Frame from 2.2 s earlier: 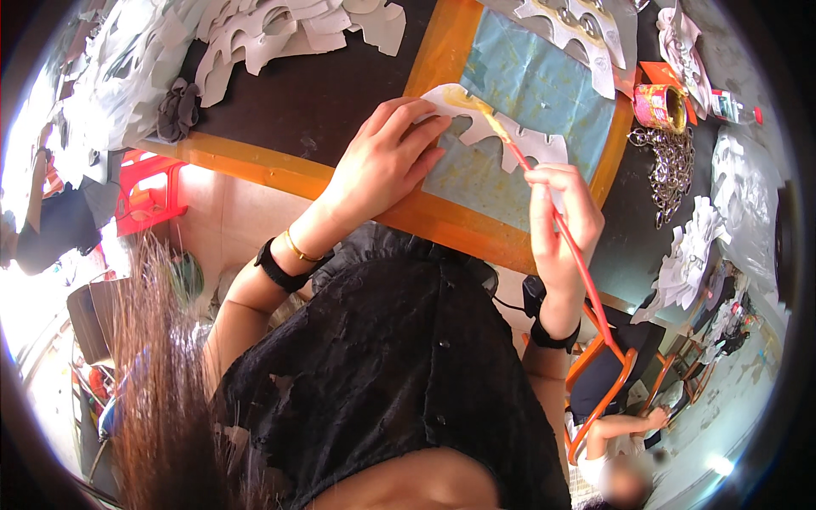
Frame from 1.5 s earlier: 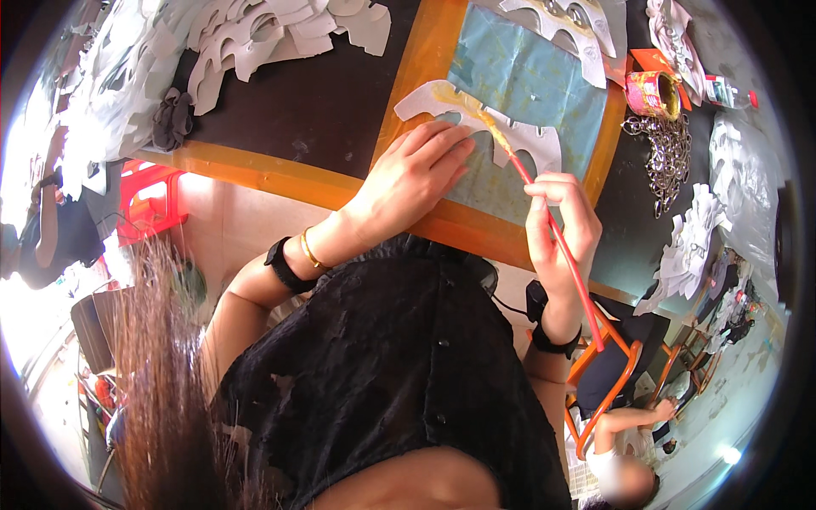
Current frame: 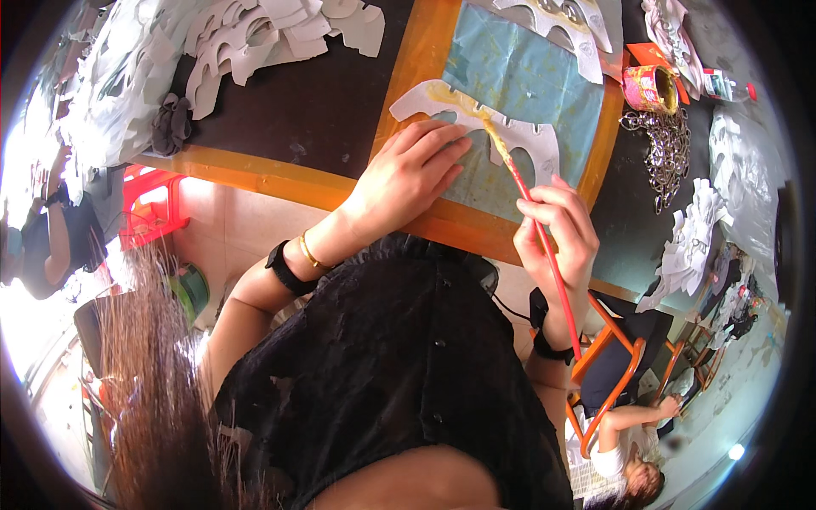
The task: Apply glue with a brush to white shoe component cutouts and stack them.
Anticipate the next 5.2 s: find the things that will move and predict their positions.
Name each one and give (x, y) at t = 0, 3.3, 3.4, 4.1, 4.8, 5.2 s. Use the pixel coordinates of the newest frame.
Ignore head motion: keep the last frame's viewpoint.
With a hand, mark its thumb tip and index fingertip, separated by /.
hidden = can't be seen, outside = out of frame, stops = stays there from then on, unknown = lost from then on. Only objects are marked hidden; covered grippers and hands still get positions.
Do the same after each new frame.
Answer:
red-handled glue brush: (538, 226) (556, 239) (546, 238) (543, 241) (569, 235) (561, 233)
right hand: (530, 215)/(529, 206) (540, 212)/(542, 205) (538, 215)/(538, 208) (538, 232)/(531, 215) (556, 215)/(559, 201) (552, 213)/(553, 200)

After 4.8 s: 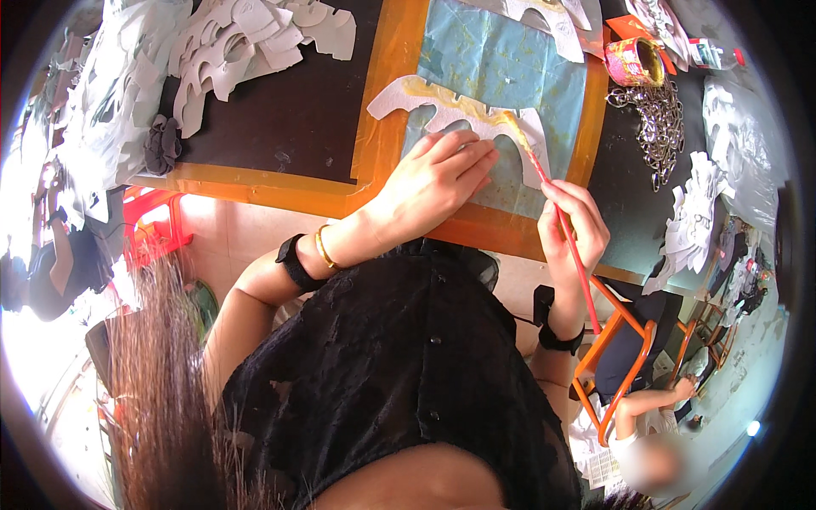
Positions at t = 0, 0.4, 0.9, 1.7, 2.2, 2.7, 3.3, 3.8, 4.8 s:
red-handled glue brush: (562, 219) (554, 218) (555, 222) (556, 228) (558, 222) (553, 233) (551, 226) (547, 223) (618, 195)

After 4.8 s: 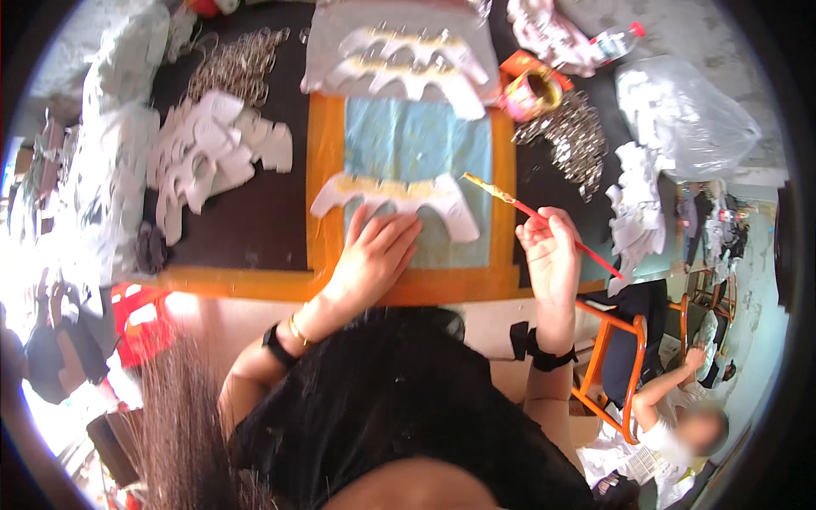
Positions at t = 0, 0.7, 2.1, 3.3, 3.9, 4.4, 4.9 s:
red-handled glue brush: (541, 221) (606, 132) (602, 151) (584, 214) (517, 253) stops
right hand: (554, 218)/(540, 212) (599, 118)/(592, 115) (599, 147)/(597, 133) (596, 225)/(591, 210) (503, 242)/(498, 234) (499, 238)/(494, 231) (503, 235)/(499, 229)

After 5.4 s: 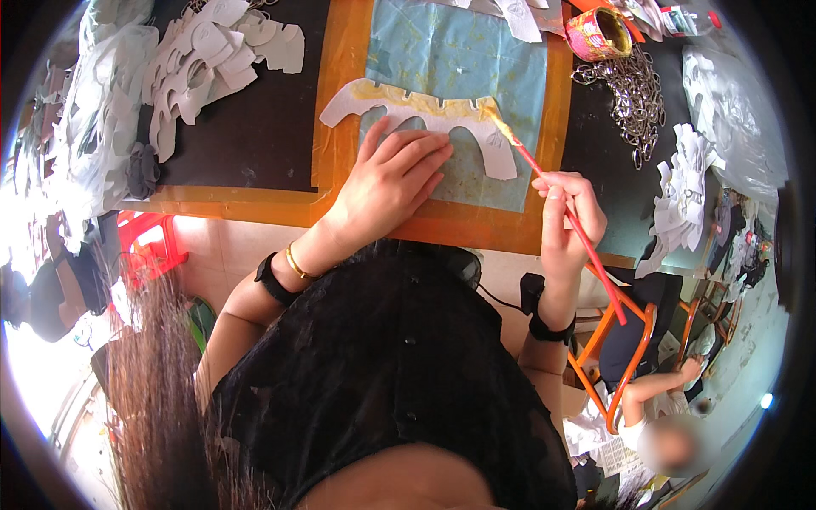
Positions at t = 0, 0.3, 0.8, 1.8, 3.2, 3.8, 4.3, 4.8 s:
red-handled glue brush: (565, 208) (538, 217) (510, 221) (521, 221) (503, 157) (485, 129) stops
right hand: (552, 188)/(547, 182) (527, 196)/(525, 188) (503, 204)/(502, 194) (520, 210)/(518, 196) (508, 147)/(489, 142) (484, 118)/(464, 118) (483, 111)/(466, 112) (481, 113)/(460, 115)

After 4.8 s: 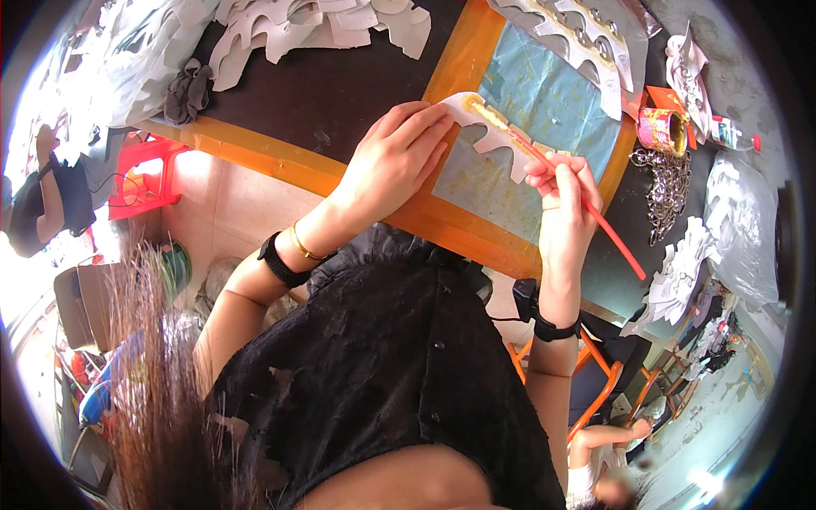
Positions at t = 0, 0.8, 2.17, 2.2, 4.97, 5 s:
red-handled glue brush: (565, 178) (562, 176) (548, 201) (543, 200) stops
right hand: (564, 166)/(546, 161) (559, 160)/(543, 157) (532, 190)/(529, 177) (527, 195)/(525, 180) stops

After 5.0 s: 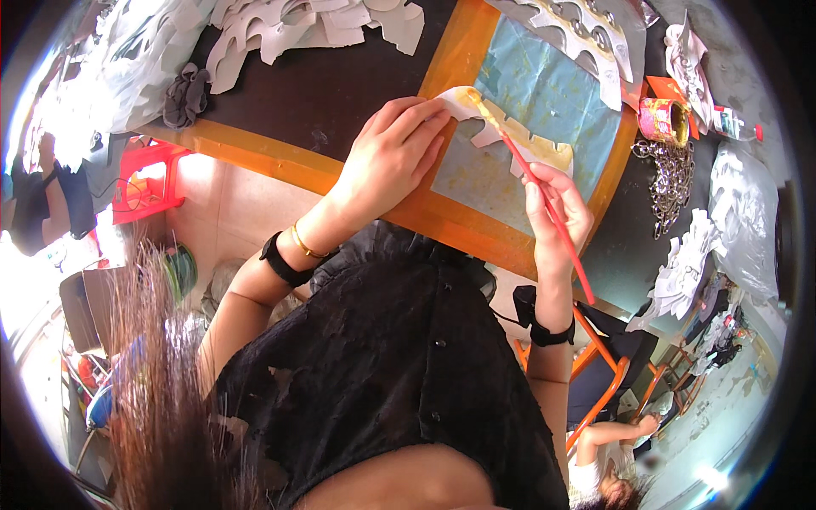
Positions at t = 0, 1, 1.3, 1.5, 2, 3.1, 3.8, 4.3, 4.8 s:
red-handled glue brush: (542, 195) (521, 193) (511, 197) (508, 192) (576, 211) (566, 255) (604, 194) (592, 183) (593, 190)
right hand: (526, 186)/(531, 167) (515, 192)/(523, 170) (504, 202)/(497, 197) (498, 207)/(490, 204) (581, 220)/(586, 207) (565, 244)/(566, 238) (554, 199)/(577, 192) (551, 182)/(570, 183) (564, 180)/(577, 190)

